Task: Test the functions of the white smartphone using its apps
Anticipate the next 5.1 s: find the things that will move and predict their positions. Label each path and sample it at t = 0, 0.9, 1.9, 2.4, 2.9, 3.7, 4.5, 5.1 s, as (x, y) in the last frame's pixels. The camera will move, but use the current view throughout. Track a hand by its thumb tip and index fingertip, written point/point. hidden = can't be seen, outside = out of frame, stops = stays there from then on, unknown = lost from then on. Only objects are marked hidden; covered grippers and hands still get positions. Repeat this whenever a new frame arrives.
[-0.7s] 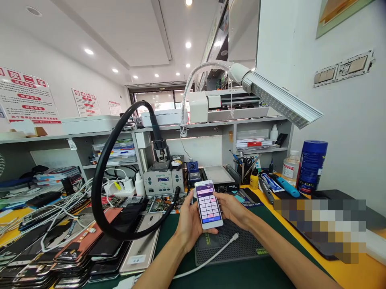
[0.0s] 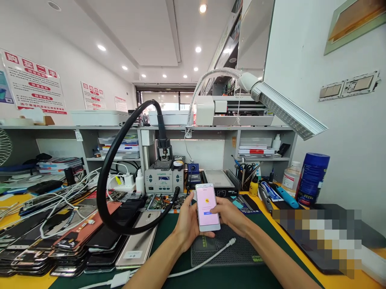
right hand: (209, 211)/(201, 201) (212, 213)/(202, 200) (207, 204)/(202, 202) (206, 214)/(203, 206) (206, 198)/(202, 202) (208, 198)/(202, 199) (209, 214)/(202, 200) (206, 218)/(203, 206)

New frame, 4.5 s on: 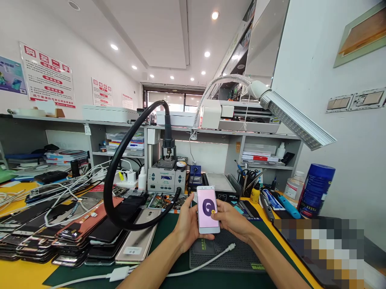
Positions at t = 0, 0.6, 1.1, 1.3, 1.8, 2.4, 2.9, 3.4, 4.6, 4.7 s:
right hand: (210, 217)/(203, 202) (207, 221)/(204, 208) (203, 214)/(204, 207) (203, 211)/(204, 207) (207, 201)/(205, 207) (211, 197)/(205, 205) (212, 195)/(205, 201) (212, 196)/(206, 201) (211, 218)/(205, 198) (210, 220)/(204, 199)

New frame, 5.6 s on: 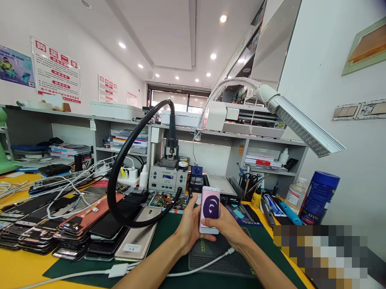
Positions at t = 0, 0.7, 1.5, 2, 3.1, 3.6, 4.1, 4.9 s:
left hand: (198, 195)/(217, 207) (201, 196)/(220, 206) (203, 197)/(222, 210) (200, 196)/(218, 207) (195, 193)/(212, 202) (193, 191)/(211, 203) (192, 191)/(210, 204) (192, 191)/(212, 200)
right hand: (204, 221)/(206, 205) (206, 205)/(205, 205) (214, 198)/(207, 204) (218, 195)/(207, 201) (214, 197)/(210, 202) (211, 210)/(205, 198) (216, 225)/(207, 197) (206, 225)/(204, 205)

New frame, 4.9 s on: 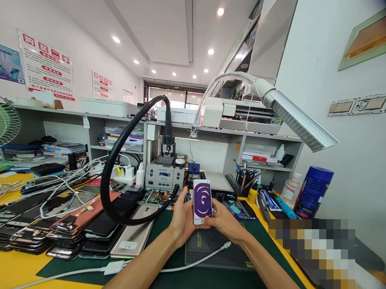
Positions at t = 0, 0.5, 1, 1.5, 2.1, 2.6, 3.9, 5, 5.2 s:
white smartphone: (203, 202) (204, 202) (206, 205) (211, 210) (212, 212) (208, 209) (204, 205) stops
left hand: (189, 187)/(208, 197) (190, 189)/(209, 197) (193, 191)/(212, 200) (199, 195)/(217, 205) (201, 194)/(219, 207) (197, 192)/(216, 204) (191, 188)/(208, 198) stops
right hand: (202, 221)/(201, 201) (197, 221)/(200, 207) (200, 204)/(202, 207) (207, 197)/(206, 201) (214, 192)/(212, 202) (218, 189)/(215, 198) (201, 217)/(205, 204) (209, 225)/(199, 203) (207, 221)/(200, 205)

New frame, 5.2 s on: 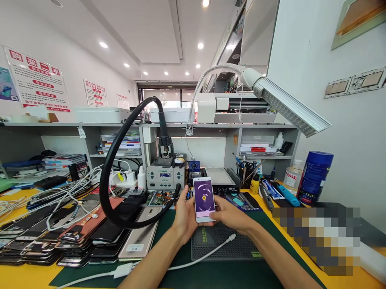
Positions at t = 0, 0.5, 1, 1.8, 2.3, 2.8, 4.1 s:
right hand: (210, 217)/(201, 202) (214, 214)/(204, 199) (218, 220)/(205, 197) (213, 221)/(202, 197) (213, 219)/(202, 196) (214, 216)/(203, 195) (212, 203)/(203, 195)

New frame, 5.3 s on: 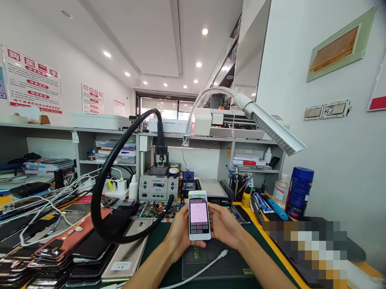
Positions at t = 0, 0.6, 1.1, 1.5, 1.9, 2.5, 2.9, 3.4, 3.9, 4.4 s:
right hand: (208, 202)/(198, 207) (209, 201)/(199, 208) (210, 201)/(198, 207) (210, 200)/(199, 208) (203, 216)/(196, 209) (204, 217)/(196, 207) (203, 214)/(195, 208) (204, 225)/(196, 211) (198, 224)/(195, 212) (203, 226)/(196, 210)

